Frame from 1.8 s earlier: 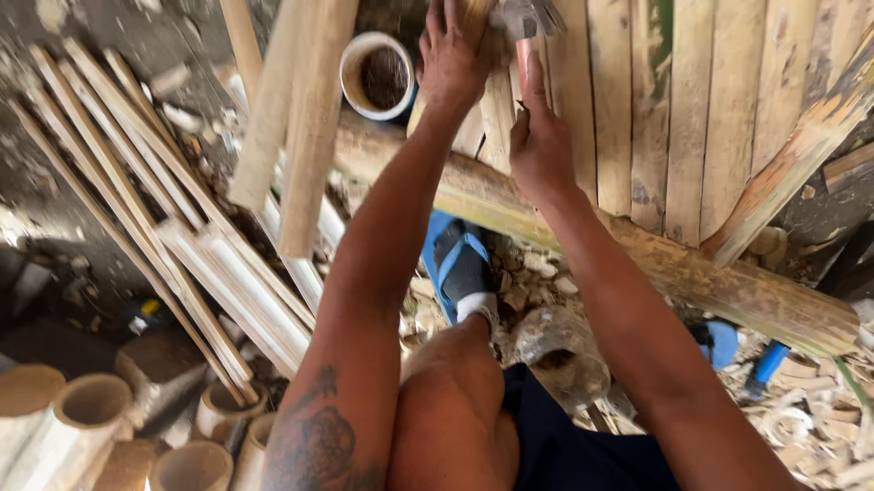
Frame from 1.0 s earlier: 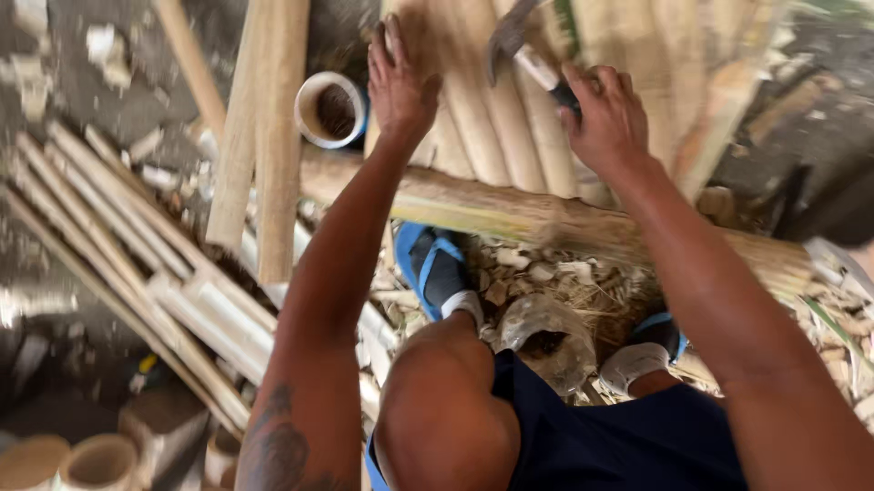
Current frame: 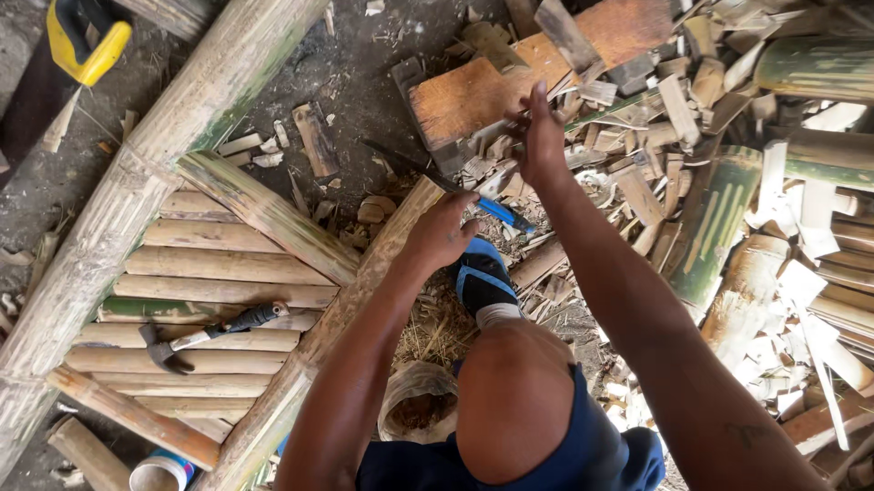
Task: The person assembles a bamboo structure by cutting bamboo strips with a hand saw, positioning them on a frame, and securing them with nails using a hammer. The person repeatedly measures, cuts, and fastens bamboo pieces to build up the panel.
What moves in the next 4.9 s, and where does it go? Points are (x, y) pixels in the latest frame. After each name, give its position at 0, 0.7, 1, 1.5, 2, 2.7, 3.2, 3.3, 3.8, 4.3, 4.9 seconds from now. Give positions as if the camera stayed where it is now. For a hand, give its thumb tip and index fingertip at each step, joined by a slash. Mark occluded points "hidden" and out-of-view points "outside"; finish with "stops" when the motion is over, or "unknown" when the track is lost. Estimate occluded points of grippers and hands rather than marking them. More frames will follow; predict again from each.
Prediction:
machete with blue handle: (444, 181) (444, 181) (444, 181) (472, 218) (527, 200) (495, 147) (522, 135) (467, 141) (482, 137) (477, 143) (485, 141)
short bamboo strip: (494, 49) (387, 224) (249, 306) (421, 179) (446, 172) (486, 146) (490, 143) (488, 143) (489, 142) (476, 148) (479, 170)
left hand: (479, 224)/(475, 194) (360, 291)/(344, 280) (288, 333)/(264, 330) (397, 247)/(377, 209) (414, 220)/(408, 201) (433, 172)/(424, 160) (428, 181)/(427, 168) (434, 179)/(432, 168) (443, 180)/(438, 171) (440, 176)/(430, 169) (457, 203)/(451, 194)
right hand: (543, 87)/(518, 102) (447, 236)/(440, 216) (508, 220)/(535, 200) (546, 263)/(559, 260) (536, 273)/(547, 247) (509, 172)/(524, 160) (529, 180)/(548, 159) (505, 181)/(519, 169) (505, 180)/(519, 169) (509, 185)/(527, 168) (519, 189)/(535, 178)

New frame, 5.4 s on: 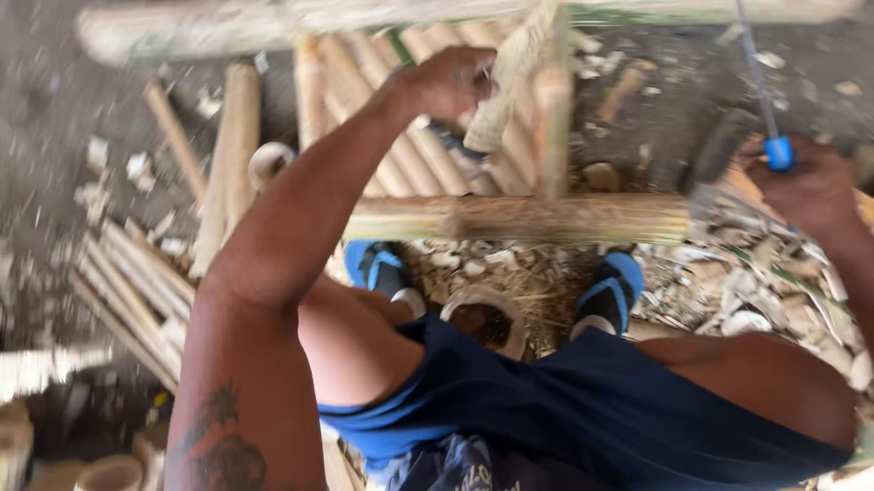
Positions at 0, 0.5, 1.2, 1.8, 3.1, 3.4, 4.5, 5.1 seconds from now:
machete with blue handle: (759, 85) (398, 131) (383, 142) (426, 168) (432, 184) (511, 180) (767, 166) outside
short bamboo strip: (508, 79) (366, 179) (362, 177) (363, 180) (363, 181) (359, 175) (734, 153) (745, 161)
left hand: (496, 90)/(493, 69) (356, 178)/(354, 181) (346, 171)/(361, 150) (347, 172)/(363, 151) (340, 168)/(359, 154) (340, 176)/(360, 153) (694, 169)/(689, 166) (691, 183)/(692, 176)
right hand: (744, 165)/(751, 162) (410, 196)/(421, 190) (376, 187)/(386, 180) (449, 186)/(454, 177) (453, 192)/(460, 183) (548, 200)/(562, 195) (732, 203)/(762, 190) (797, 209)/(818, 205)

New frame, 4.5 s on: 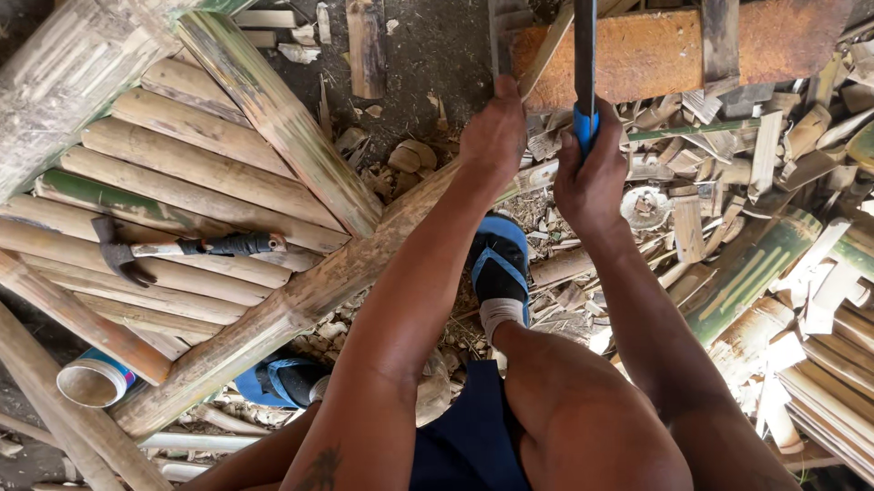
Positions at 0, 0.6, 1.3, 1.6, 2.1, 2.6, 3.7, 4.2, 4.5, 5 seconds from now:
machete with blue handle: (584, 61) (821, 110) (687, 17) (531, 42) (767, 6) (542, 54) (571, 123) stops
short bamboo strip: (544, 57) (560, 57) (553, 53) (547, 55) (566, 52) (558, 69) (190, 295) (168, 333) (151, 340) (149, 336)
left hand: (514, 102)/(509, 99) (523, 116)/(520, 105) (518, 118)/(515, 103) (508, 120)/(501, 95) (527, 113)/(522, 96) (524, 128)/(522, 99) (196, 305)/(184, 272) (181, 330)/(155, 312) (194, 338)/(139, 304) (191, 328)/(138, 301)
right hand: (572, 134)/(594, 105) (638, 138)/(658, 117) (639, 136)/(657, 109) (548, 133)/(562, 113) (678, 136)/(715, 94) (558, 139)/(574, 129) (584, 171)/(605, 136) (197, 336)/(182, 321) (185, 330)/(164, 324) (186, 329)/(168, 325)

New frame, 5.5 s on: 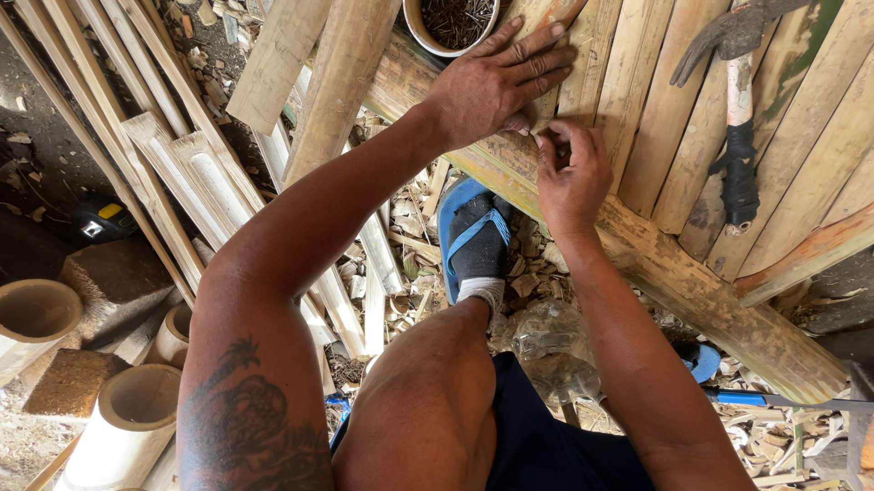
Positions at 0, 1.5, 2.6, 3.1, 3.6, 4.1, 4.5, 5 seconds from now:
claw hammer with taped handle: (739, 116) (628, 202) (567, 191) (605, 202) (620, 234) (605, 230) (604, 243) (617, 229)
short bamboo strip: (542, 106) (541, 99) (549, 82) (548, 102) (547, 102) (540, 103) (539, 107) (541, 111)
left hand: (518, 137)/(572, 68) (519, 98)/(522, 87) (532, 107)/(536, 88) (530, 109)/(524, 106) (531, 111)/(529, 104) (528, 106)/(542, 77) (525, 115)/(555, 80) (523, 128)/(550, 100)
right hand: (542, 139)/(554, 125) (617, 216)/(627, 207) (566, 214)/(573, 183) (596, 221)/(613, 178) (602, 252)/(630, 223) (586, 246)/(592, 218) (587, 265)/(588, 242) (601, 258)/(625, 223)

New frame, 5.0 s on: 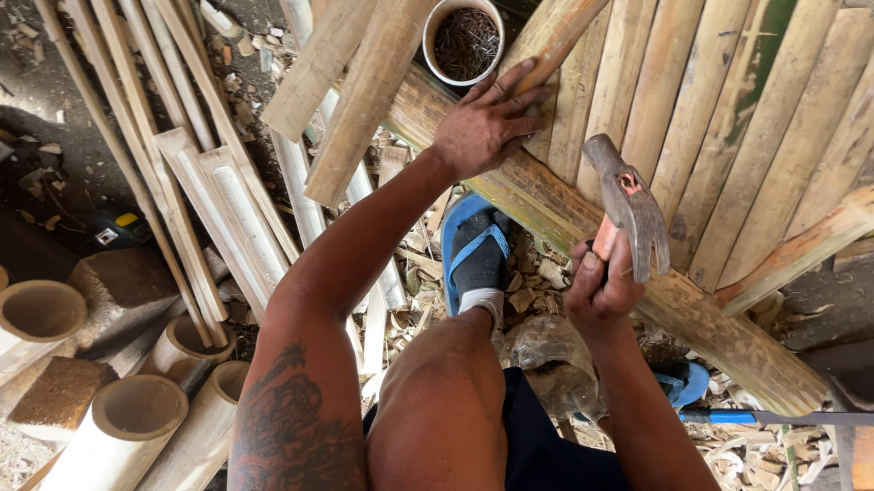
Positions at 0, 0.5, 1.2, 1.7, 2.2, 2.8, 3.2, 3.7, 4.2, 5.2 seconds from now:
claw hammer with taped handle: (610, 229) (622, 238) (592, 221) (642, 218) (646, 270) (661, 226) (653, 207) (657, 199) (641, 190) (639, 165)
left hand: (525, 149)/(549, 125) (525, 129)/(545, 95) (525, 114)/(548, 88) (504, 136)/(538, 99) (515, 240)/(536, 239) (461, 38)/(461, 37) (477, 47)/(479, 35) (493, 66)/(494, 51) (563, 93)/(562, 89) (540, 111)/(572, 26)
right hand: (597, 257)/(617, 225) (601, 265)/(618, 238) (570, 214)/(576, 183) (641, 209)/(660, 169) (624, 249)/(646, 210) (637, 240)/(668, 226) (634, 233)/(665, 228) (637, 227)/(666, 220) (608, 229)/(613, 225) (605, 199)/(608, 190)

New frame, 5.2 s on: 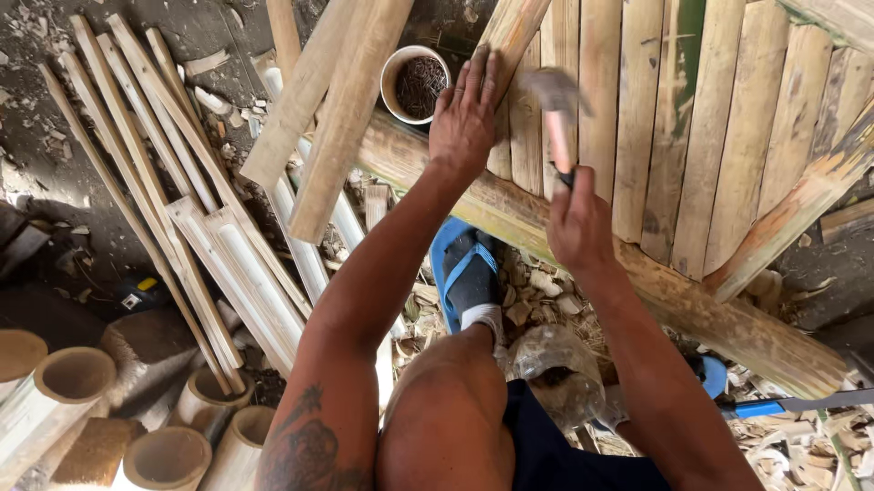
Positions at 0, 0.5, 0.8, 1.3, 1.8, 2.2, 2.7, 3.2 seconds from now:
claw hammer with taped handle: (560, 147) (580, 124) (646, 77) (712, 132) stops
long bamboo slat: (348, 109) (348, 109) (348, 109) (449, 84) (682, 262) (671, 250) (718, 275) outside
left hand: (490, 119)/(496, 38) (489, 118)/(493, 45) (405, 128)/(388, 84) (352, 152)/(337, 109) (562, 205)/(607, 176) (597, 221)/(614, 192) (611, 249)/(616, 227) outside
right hand: (561, 187)/(564, 179) (595, 150)/(605, 139) (698, 110)/(714, 84) (720, 252)/(743, 231) (720, 292)/(771, 267) (717, 291)/(747, 276) (742, 287)/(759, 280) outside

